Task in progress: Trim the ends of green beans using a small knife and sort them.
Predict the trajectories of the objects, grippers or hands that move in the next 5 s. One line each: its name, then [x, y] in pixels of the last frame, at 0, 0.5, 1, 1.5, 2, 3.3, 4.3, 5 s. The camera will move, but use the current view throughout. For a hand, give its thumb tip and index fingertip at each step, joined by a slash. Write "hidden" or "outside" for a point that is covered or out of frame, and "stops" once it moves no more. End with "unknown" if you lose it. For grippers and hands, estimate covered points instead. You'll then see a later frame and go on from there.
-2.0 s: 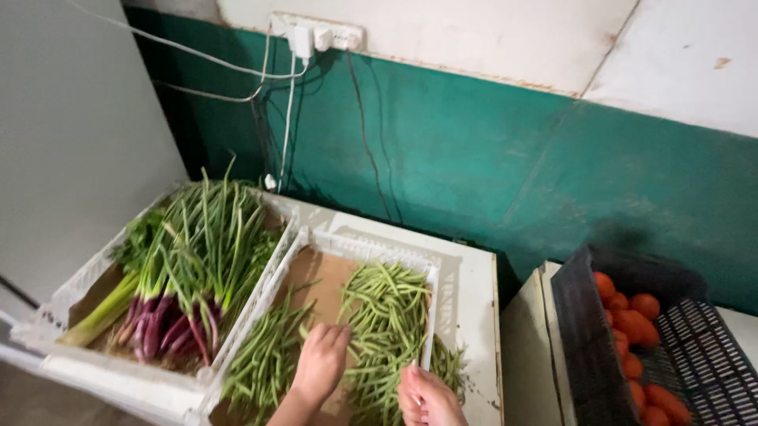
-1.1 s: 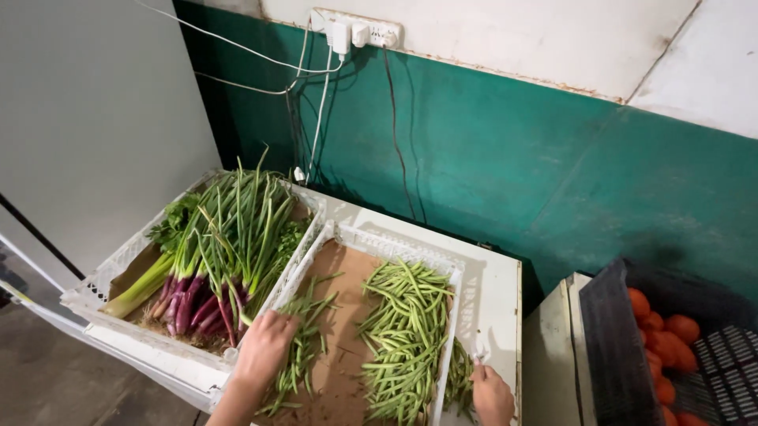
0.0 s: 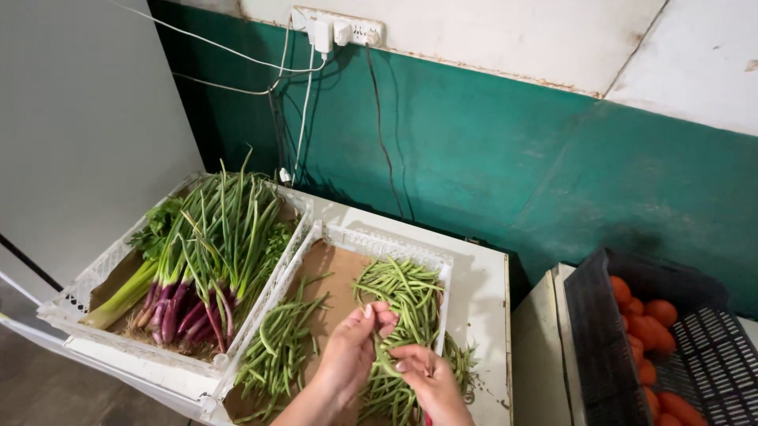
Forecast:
small red-handled knife: [431, 385] [445, 370] [449, 371] [428, 376] [483, 338] [433, 337] [418, 343] [416, 404]
green bean: [379, 346] [402, 341] [421, 344] [409, 346] [370, 355] [402, 351] stops
left hand: [368, 310]/[384, 308] [374, 314]/[395, 317] [394, 333]/[410, 338] [404, 340]/[419, 327] [379, 362]/[371, 349] [397, 360]/[395, 353] [379, 362]/[395, 344] [381, 363]/[390, 344]
right hand: [399, 365]/[394, 351] [421, 355]/[415, 348] [435, 359]/[427, 351] [418, 357]/[413, 353] [465, 338]/[473, 337] [422, 343]/[426, 351] [416, 349]/[413, 360] [410, 359]/[415, 383]

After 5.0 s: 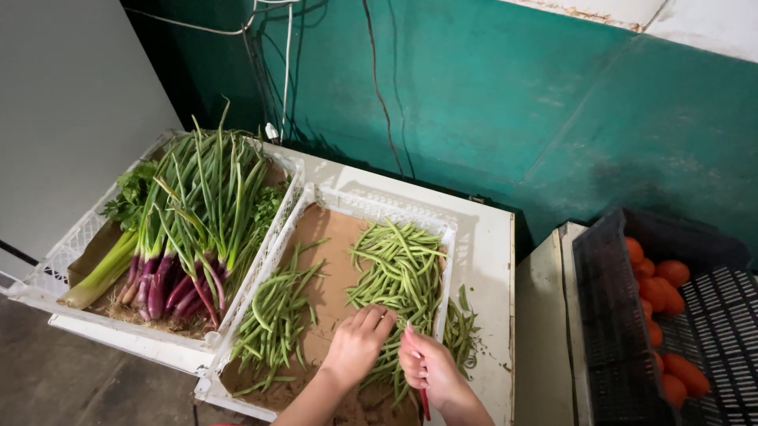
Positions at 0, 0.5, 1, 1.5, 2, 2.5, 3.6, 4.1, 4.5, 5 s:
small red-handled knife: [418, 373] [422, 370] [410, 319] [417, 368] [467, 300] [468, 312] [475, 301] [425, 311] [442, 311] [472, 312]
green bean: [398, 323] [401, 323] [400, 323] [397, 320] [374, 300] [293, 261] hidden hidden hidden hidden
green bean: hidden hidden hidden hidden hidden hidden hidden [395, 319] [420, 316] [457, 307]
left hand: [381, 334]/[390, 314] [384, 331]/[394, 308] [385, 333]/[396, 309] [381, 329]/[388, 305] [362, 294]/[375, 290] [292, 277]/[291, 267] [347, 336]/[341, 329] [379, 324]/[384, 321] [398, 329]/[398, 327] [396, 357]/[394, 341]
right hand: [411, 328]/[417, 353] [415, 327]/[418, 356] [407, 328]/[415, 336] [411, 323]/[413, 351] [458, 303]/[470, 314] [461, 315]/[472, 318] [464, 311]/[472, 304] [410, 324]/[405, 315] [431, 311]/[429, 312] [458, 315]/[468, 317]

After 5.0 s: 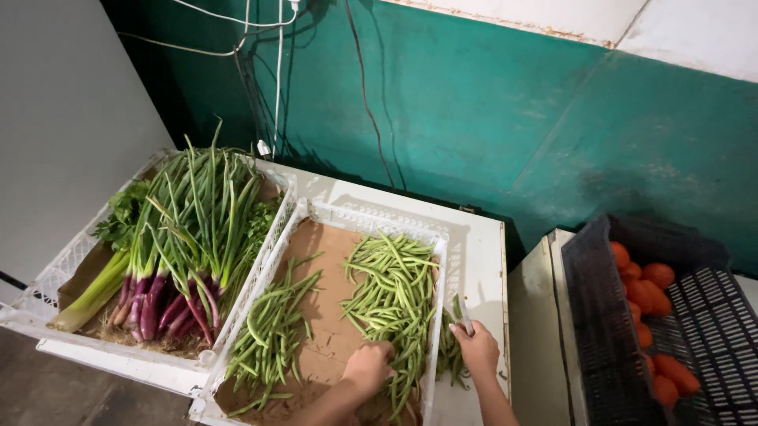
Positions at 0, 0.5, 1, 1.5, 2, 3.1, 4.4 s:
small red-handled knife: [467, 323] [446, 345] [445, 338] [423, 328] [412, 370] [473, 331] [440, 322]
green bean: hidden [411, 333] [411, 338] [397, 328] [351, 303] hidden hidden
left hand: [392, 371]/[389, 354] [401, 349]/[399, 349] [401, 342]/[402, 342] [389, 323]/[394, 324] [365, 308]/[370, 313] [295, 282]/[296, 273] [392, 311]/[376, 314]
right hand: [452, 326]/[462, 329] [429, 326]/[420, 317] [422, 332]/[429, 321] [414, 334]/[415, 340] [409, 344]/[409, 369] [468, 324]/[471, 338] [430, 328]/[440, 325]

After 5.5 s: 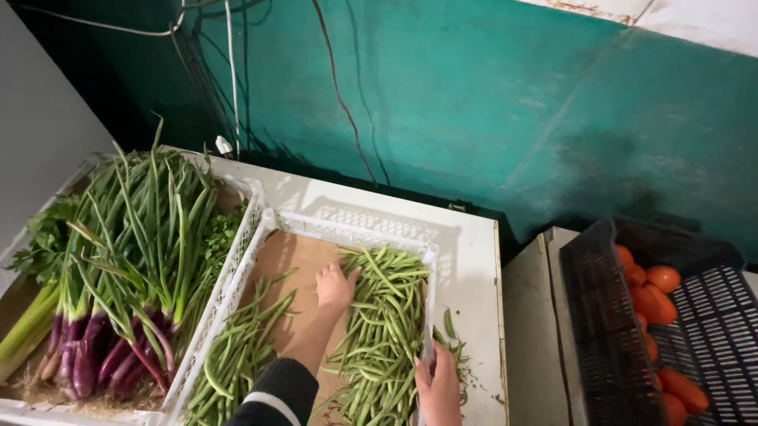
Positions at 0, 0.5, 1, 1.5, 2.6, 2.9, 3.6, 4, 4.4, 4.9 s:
small red-handled knife: [428, 353] [427, 356] [429, 356] [431, 357] [429, 384] [418, 387] [408, 374] outside [427, 386] [465, 362]
green bean: hidden hidden hidden hidden [359, 372] [358, 366] [353, 373] [342, 341] [274, 268] hidden
large pile of green beans: [381, 329] [384, 338] [382, 344] [383, 348] [383, 369] stops
left hand: [357, 270]/[336, 263] [372, 311]/[362, 299] [346, 323]/[338, 310] [334, 359]/[340, 345] [351, 371]/[364, 365] [350, 364]/[364, 361] [351, 372]/[360, 370] [340, 341]/[351, 347] [263, 296]/[261, 295] [246, 308]/[246, 297]
right hand: [419, 360]/[434, 342] [417, 363]/[432, 346] [420, 362]/[435, 346] [417, 366]/[435, 348] [403, 391]/[411, 371] [401, 392]/[410, 394] [409, 387]/[406, 393] [392, 405]/outside [426, 373]/[424, 397] [457, 369]/[467, 375]

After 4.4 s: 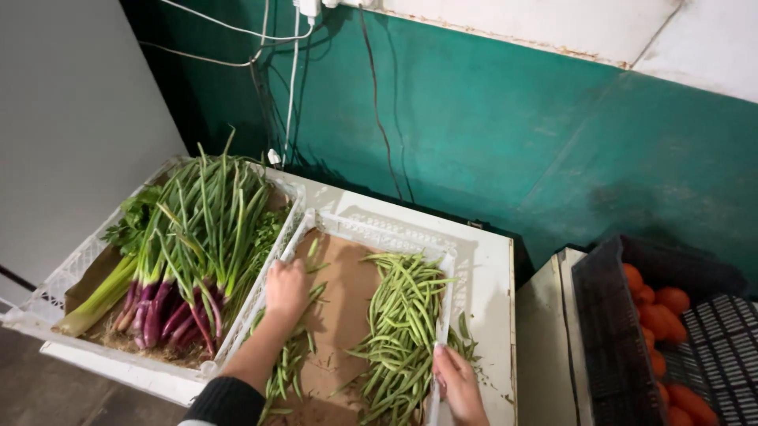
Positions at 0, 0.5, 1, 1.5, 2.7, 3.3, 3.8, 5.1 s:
small red-handled knife: [441, 361] [476, 353] [474, 346] [452, 338] [438, 384] [438, 384] [418, 345] [471, 338]
left hand: [299, 275]/[298, 274] [284, 286]/[284, 277] [370, 362]/[372, 343] [371, 359]/[367, 351] [412, 379]/[417, 386] [411, 382]/[404, 377] [409, 377]/[397, 366] [324, 323]/[328, 322]
right hand: [440, 349]/[437, 371] [469, 358]/[478, 366] [462, 355]/[476, 364] [436, 350]/[448, 355] [425, 355]/[413, 358] [417, 363]/[412, 346] [421, 354]/[421, 375] [463, 355]/[473, 348]

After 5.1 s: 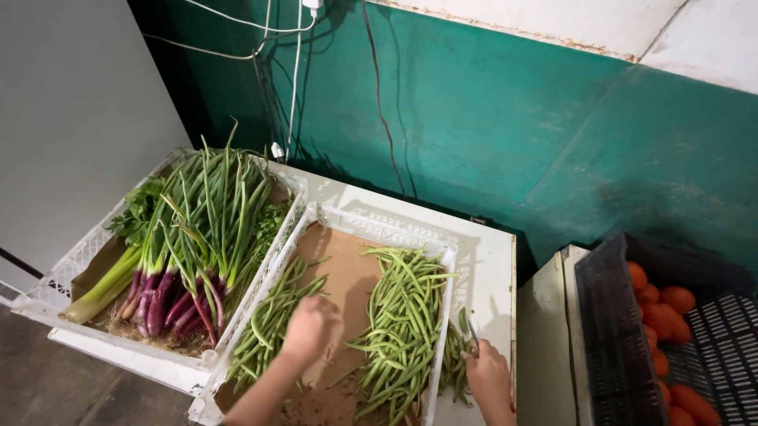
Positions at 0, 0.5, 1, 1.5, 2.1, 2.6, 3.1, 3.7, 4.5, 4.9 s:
small red-handled knife: [474, 337] [475, 336] [467, 332] [444, 361] [458, 356] [475, 355] [432, 382] [435, 342] [429, 355] [438, 389]
green bean: hidden hidden hidden [413, 365] [424, 363] [433, 356] [412, 366] [380, 345] [363, 347] [344, 369]
left hand: [327, 317]/[331, 316] [402, 359]/[391, 342] [394, 347]/[383, 345] [398, 377]/[388, 366] [413, 384]/[408, 375] [393, 364]/[411, 364] [408, 371]/[413, 361] [391, 360]/[400, 349] [383, 373]/[402, 346] [352, 334]/[359, 315]
right hand: [465, 353]/[475, 347] [473, 346]/[473, 340] [454, 342]/[452, 339] [434, 345]/[423, 346] [446, 340]/[435, 337] [475, 333]/[462, 328] [438, 350]/[424, 347] [419, 361]/[432, 364] [428, 353]/[428, 379] [438, 357]/[438, 390]

